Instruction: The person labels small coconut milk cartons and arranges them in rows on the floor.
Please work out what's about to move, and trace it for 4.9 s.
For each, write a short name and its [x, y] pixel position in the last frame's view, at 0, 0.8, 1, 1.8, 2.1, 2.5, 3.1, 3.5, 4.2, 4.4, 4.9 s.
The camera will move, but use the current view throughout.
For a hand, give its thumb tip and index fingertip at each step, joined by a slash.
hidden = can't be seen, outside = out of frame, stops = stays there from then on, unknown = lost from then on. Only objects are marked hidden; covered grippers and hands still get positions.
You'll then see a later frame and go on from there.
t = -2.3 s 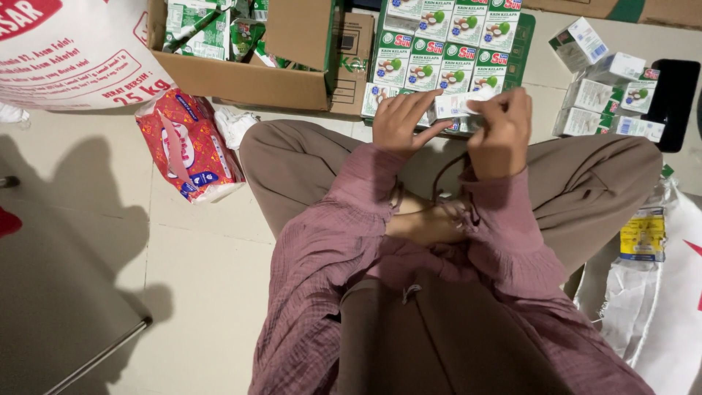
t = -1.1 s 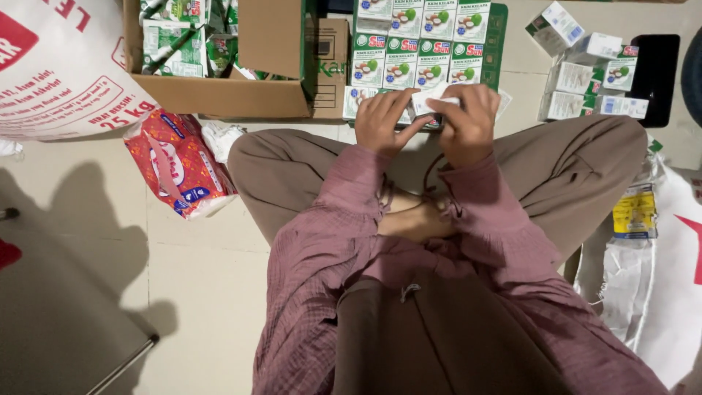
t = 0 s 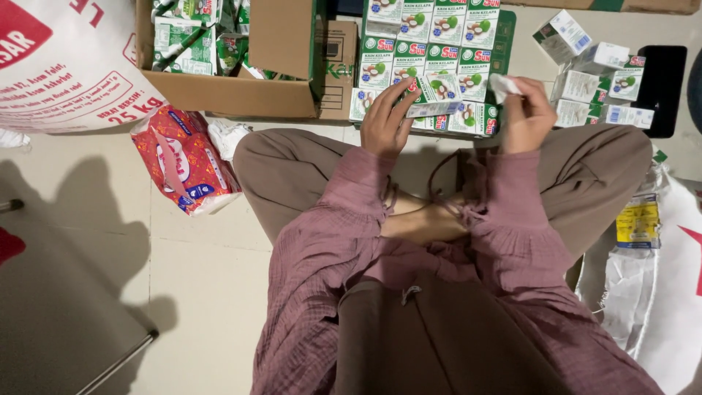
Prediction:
small white tissue: [503, 87] [426, 115] [457, 106] [444, 73] [412, 101] [433, 116] [465, 89] [460, 78] [463, 84] [468, 108] [431, 124]
left hand: [418, 111]/[420, 93] [426, 119]/[409, 90] [439, 122]/[412, 88] [438, 124]/[405, 85] [427, 115]/[405, 84] [431, 125]/[407, 85] [435, 120]/[414, 94] [434, 121]/[414, 95] [434, 120]/[416, 94] [435, 123]/[419, 95] [435, 132]/[420, 96]
right hand: [506, 95]/[504, 80] [434, 118]/[416, 123] [461, 107]/[444, 108] [453, 83]/[429, 78] [422, 103]/[405, 105] [441, 119]/[422, 124] [468, 90]/[445, 86] [462, 83]/[445, 82] [474, 94]/[456, 89] [483, 112]/[463, 109] [443, 128]/[421, 128]

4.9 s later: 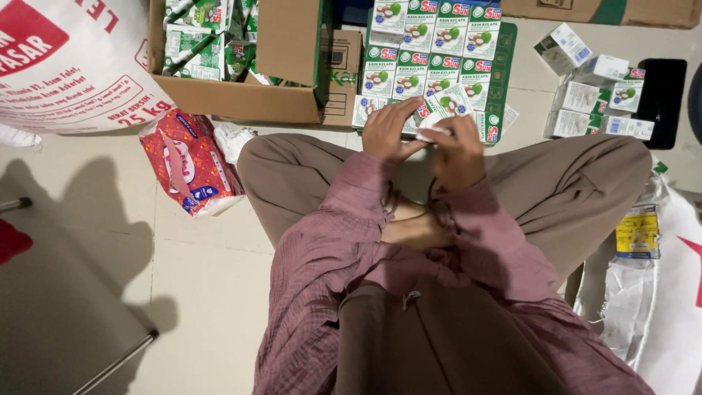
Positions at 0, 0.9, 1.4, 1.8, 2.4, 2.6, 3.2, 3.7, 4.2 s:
small green and white coconut milk carton: [443, 109] [438, 106] [439, 105] [440, 104] [445, 106] [444, 106] [430, 113] [428, 118] [422, 111]
small white tissue: [431, 129] [416, 110] [458, 90] [428, 116] [481, 102] [485, 99] [445, 107] [460, 126] [463, 102]
left hand: [435, 138]/[421, 102] [430, 126]/[414, 94] [434, 127]/[413, 90] [435, 133]/[414, 92] [439, 128]/[423, 99] [439, 126]/[424, 96] [438, 135]/[417, 94] [440, 139]/[419, 98] [420, 122]/[432, 107]
right hand: [443, 134]/[421, 133] [419, 121]/[406, 122] [470, 98]/[447, 98] [434, 119]/[417, 123] [493, 102]/[471, 102] [491, 102]/[482, 93] [458, 115]/[437, 114] [468, 130]/[454, 128] [470, 104]/[456, 101]

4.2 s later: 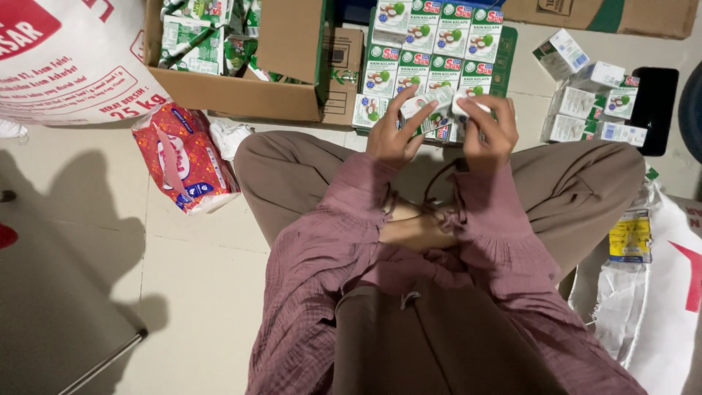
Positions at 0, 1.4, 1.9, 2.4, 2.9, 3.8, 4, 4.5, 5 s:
small green and white coconut milk carton: [423, 112] [430, 116] [432, 114] [426, 117] [430, 116] [434, 112] [434, 110] [425, 101] [411, 84]
small white tissue: [465, 104] [443, 127] [467, 99] [440, 115] [445, 119] [464, 104] [462, 101] [456, 104] [483, 104]
left hand: [421, 122]/[434, 108] [430, 134]/[419, 103] [430, 130]/[416, 101] [430, 131]/[416, 101] [429, 131]/[414, 102] [429, 128]/[415, 99] [431, 127]/[422, 99] [429, 117]/[418, 91] [400, 108]/[412, 83]
right hand: [472, 106]/[458, 103] [429, 130]/[429, 131] [468, 103]/[452, 100] [418, 127]/[427, 123] [439, 123]/[429, 124] [468, 132]/[453, 99] [453, 119]/[451, 96] [458, 105]/[459, 94] [490, 106]/[501, 92]

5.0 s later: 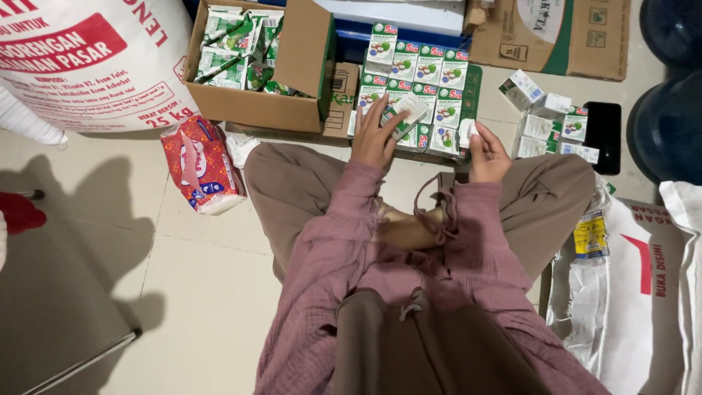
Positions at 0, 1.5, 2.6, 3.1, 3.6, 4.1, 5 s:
small white tissue: [467, 132] [420, 104] [399, 125] [401, 134] [400, 127] [412, 115] [429, 104]
left hand: [396, 136]/[406, 114] [402, 139]/[387, 111] [400, 140]/[388, 110] stops
right hand: [473, 134]/[482, 122] [414, 115]/[411, 107] [411, 135]/[392, 132] [415, 142]/[393, 136] [405, 139]/[389, 133] [421, 130]/[402, 121] [437, 116]/[426, 100]

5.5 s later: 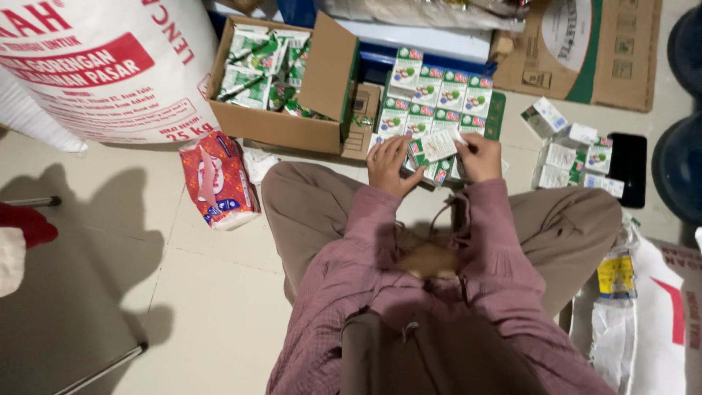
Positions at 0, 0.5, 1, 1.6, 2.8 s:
small green and white coconut milk carton: [435, 147] [418, 152] [416, 151] [410, 151] [429, 141]
small white tissue: [462, 140] [491, 142] [421, 139] [410, 134] [441, 120]
left hand: [425, 167]/[414, 139] [426, 166]/[409, 138] [428, 157]/[406, 128] [421, 159]/[404, 133] [426, 157]/[418, 122]
right hand: [457, 143]/[456, 136] [492, 146]/[497, 138] [434, 143]/[419, 140] [425, 134]/[407, 132] [442, 125]/[431, 116]

